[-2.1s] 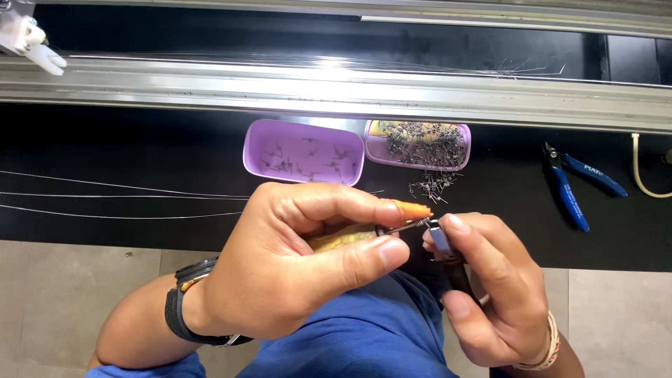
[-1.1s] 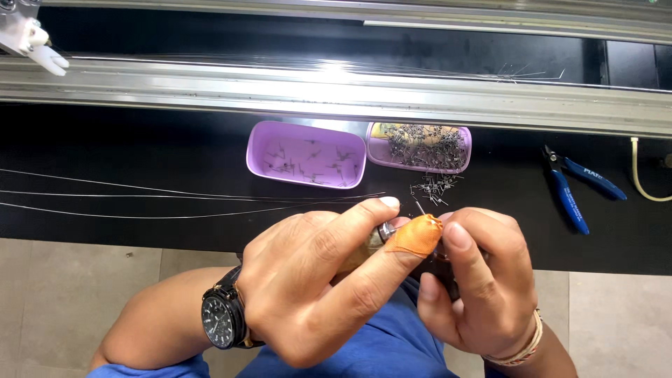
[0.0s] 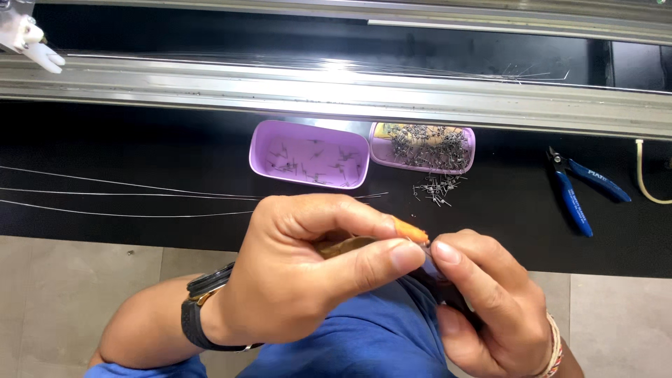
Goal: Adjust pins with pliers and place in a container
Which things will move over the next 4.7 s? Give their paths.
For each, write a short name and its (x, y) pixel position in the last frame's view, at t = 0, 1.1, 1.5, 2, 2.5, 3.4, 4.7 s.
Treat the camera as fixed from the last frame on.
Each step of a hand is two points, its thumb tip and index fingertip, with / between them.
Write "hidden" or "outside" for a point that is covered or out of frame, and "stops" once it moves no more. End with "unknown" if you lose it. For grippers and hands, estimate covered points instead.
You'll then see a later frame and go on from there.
black-handled flat-nose pliers: (443, 288) (420, 314) (417, 310) (496, 223) (464, 213) (539, 296) (456, 280)
wooden-handled awl tool: (350, 246) hidden hidden hidden (340, 237) (408, 281) (353, 260)
small metal spring pin: (426, 244) (332, 345) (331, 339) hidden hidden hidden hidden
small metal spring pin: hidden hidden hidden hidden hidden (473, 256) (427, 242)
left hand: (408, 265)/(406, 245) (315, 346)/(318, 319) (316, 348)/(316, 317) (306, 179)/(318, 157) (369, 231)/(372, 203) (449, 288)/(461, 248) (401, 277)/(409, 241)
right hand: (448, 311)/(446, 248) (406, 311)/(383, 320) (421, 284)/(386, 305) (485, 216)/(489, 205) (468, 219)/(454, 203) (479, 258)/(516, 266) (455, 301)/(456, 238)

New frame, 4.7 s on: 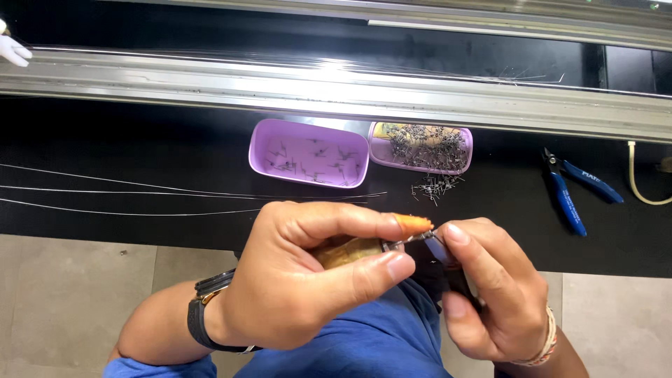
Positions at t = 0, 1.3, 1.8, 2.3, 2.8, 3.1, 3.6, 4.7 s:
black-handled flat-nose pliers: (454, 273) (440, 283) (434, 289) (453, 288) (415, 316) (415, 317) (444, 251) (466, 202)
wooden-handled awl tool: (355, 251) (346, 254) (338, 256) hidden hidden hidden (290, 217) (279, 175)
small metal spring pin: (426, 235) (415, 238) (409, 258) (332, 314) (325, 344) (327, 345) (350, 203) hidden
left hand: (402, 268)/(409, 232) (393, 273)/(401, 201) (389, 263)/(392, 254) (346, 306)/(337, 279) (321, 345)/(333, 312) (316, 328)/(333, 299) (346, 235)/(351, 204) (298, 161)/(308, 129)
right hand: (452, 294)/(454, 231) (442, 306)/(440, 242) (445, 313)/(426, 254) (459, 315)/(448, 281) (399, 313)/(378, 322) (404, 305)/(371, 322) (439, 278)/(434, 217) (462, 206)/(456, 190)

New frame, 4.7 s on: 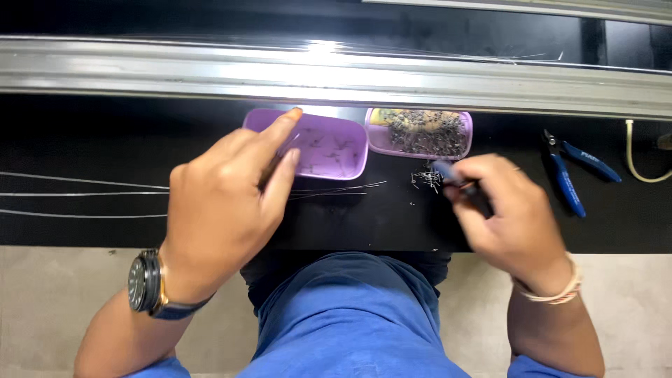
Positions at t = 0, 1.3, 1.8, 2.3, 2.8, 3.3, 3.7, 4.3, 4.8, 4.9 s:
black-handled flat-nose pliers: (464, 187) (529, 310) (519, 304) (493, 244) (444, 246) (458, 260) (462, 270) (440, 267) stops
wooden-handled awl tool: (271, 168) (397, 275) (386, 266) (354, 229) (348, 243) (334, 249) (345, 259) (363, 244) (343, 253) (340, 250)
small metal spring pin: hidden (466, 244) (447, 234) (420, 203) (422, 214) (411, 229) (425, 237) (411, 208) (418, 229) (415, 226)
left hand: (290, 152)/(299, 117) (446, 285)/(462, 238) (437, 269)/(455, 226) (407, 240)/(418, 196) (404, 256)/(416, 211) (387, 268)/(393, 229) (397, 274)/(406, 237) (367, 270)/(406, 234) (396, 267)/(404, 228) (397, 263)/(403, 229)
right hand: (460, 191)/(454, 175) (476, 251)/(515, 274) (470, 276)/(499, 288) (499, 276)/(468, 217) (437, 264)/(457, 214) (460, 297)/(452, 220) (466, 296)/(452, 230) (436, 281)/(450, 230) (447, 296)/(440, 230) (445, 292)/(441, 230)

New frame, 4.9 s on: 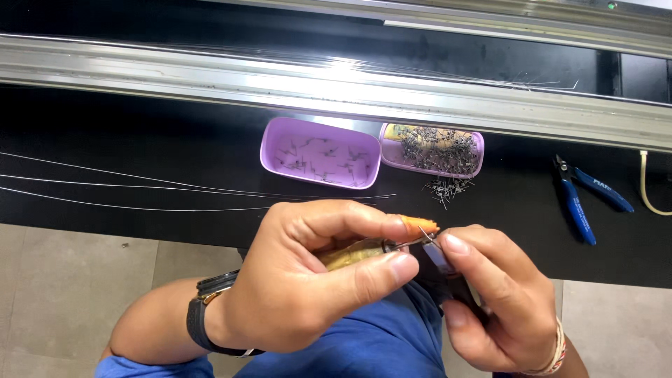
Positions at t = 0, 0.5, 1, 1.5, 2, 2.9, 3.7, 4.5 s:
black-handled flat-nose pliers: (454, 281) (469, 286) (464, 298) (430, 304) (475, 260) (457, 226) (456, 207) (462, 321)
wooden-handled awl tool: (355, 253) (355, 250) (343, 233) (332, 217) (321, 201) (324, 194) (353, 225) (408, 282)
small metal spring pin: (427, 237) (415, 243) (342, 293) (348, 322) (382, 202) (382, 179) hidden hidden
left hand: (408, 270)/(416, 238) (409, 268)/(409, 239) (357, 300)/(349, 271) (340, 339)/(345, 308) (382, 239)/(387, 196) (373, 203)/(383, 179) (377, 222)/(391, 188) (446, 273)/(466, 243)
right hand: (452, 307)/(452, 245) (469, 323)/(460, 257) (473, 308)/(448, 297) (422, 293)/(394, 306) (462, 276)/(456, 232) (446, 257)/(445, 189) (458, 213)/(449, 198) (467, 265)/(469, 286)

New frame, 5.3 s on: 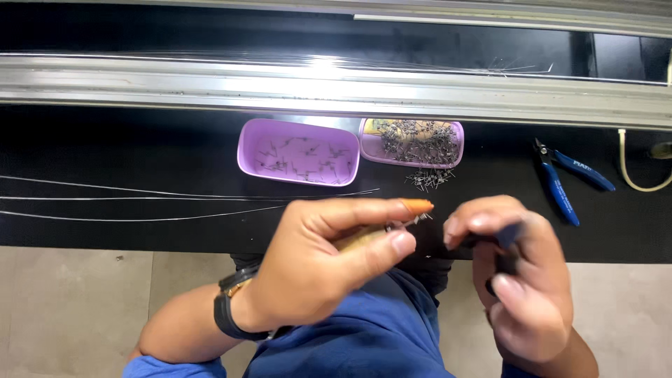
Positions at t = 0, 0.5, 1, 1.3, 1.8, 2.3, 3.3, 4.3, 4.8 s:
black-handled flat-nose pliers: (504, 257) (443, 233) (446, 260) (458, 263) (459, 273) (434, 260) (440, 269) (462, 297) (420, 302)
wooden-handled awl tool: (362, 238) (344, 228) (342, 240) (338, 243) (341, 256) (355, 234) (332, 244) hidden hidden
small metal spring pin: (423, 216) (410, 203) (414, 218) (410, 225) (418, 241) (402, 203) (405, 219) (345, 311) (337, 325)
left hand: (410, 246)/(423, 211) (393, 238)/(400, 199) (388, 249)/(399, 214) (386, 259)/(393, 224) (389, 271)/(398, 237) (379, 239)/(392, 226) (379, 254)/(390, 223) (361, 302)/(352, 278) (325, 342)/(336, 314)
right hand: (498, 292)/(487, 238) (431, 255)/(454, 211) (447, 270)/(446, 223) (467, 300)/(445, 224) (469, 304)/(449, 238) (430, 276)/(452, 233) (443, 298)/(442, 231) (463, 324)/(452, 295) (416, 298)/(391, 306)

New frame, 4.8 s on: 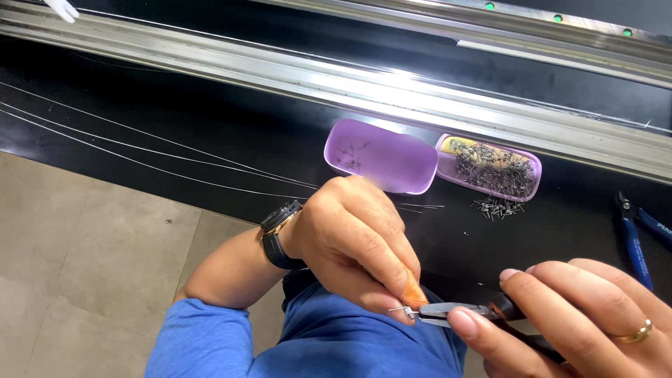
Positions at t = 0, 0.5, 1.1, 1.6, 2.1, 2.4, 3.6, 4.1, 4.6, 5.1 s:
black-handled flat-nose pliers: (489, 313) (501, 299) (497, 260) (501, 258) (542, 231) (537, 224) (559, 213) (633, 275) (624, 322) (547, 279)
wooden-handled awl tool: hidden (397, 262) (398, 206) (399, 207) (357, 179) (376, 203) (412, 241) (457, 263) (485, 277) (440, 231)
small metal spring pin: (407, 312) (428, 289) (462, 202) (460, 207) hidden hidden hidden hidden hidden hidden
small metal spring pin: hidden hidden hidden hidden hidden hidden hidden (559, 247) (557, 258) (512, 225)
left hand: (404, 320)/(416, 298) (421, 313)/(423, 286) (448, 221)/(462, 198) (447, 220)/(462, 202) (378, 174)/(393, 136) (399, 200)/(414, 165) (435, 248)/(456, 216) (496, 278)/(520, 241) (529, 286)/(547, 255) (489, 249)/(506, 217)
right hand: (483, 310)/(459, 309) (512, 325)/(470, 296) (497, 289)/(494, 224) (504, 293)/(498, 226) (536, 233)/(536, 220) (537, 226)/(532, 212) (562, 218)/(561, 201) (566, 245)/(596, 249) (565, 277)/(609, 290) (546, 307)/(542, 236)

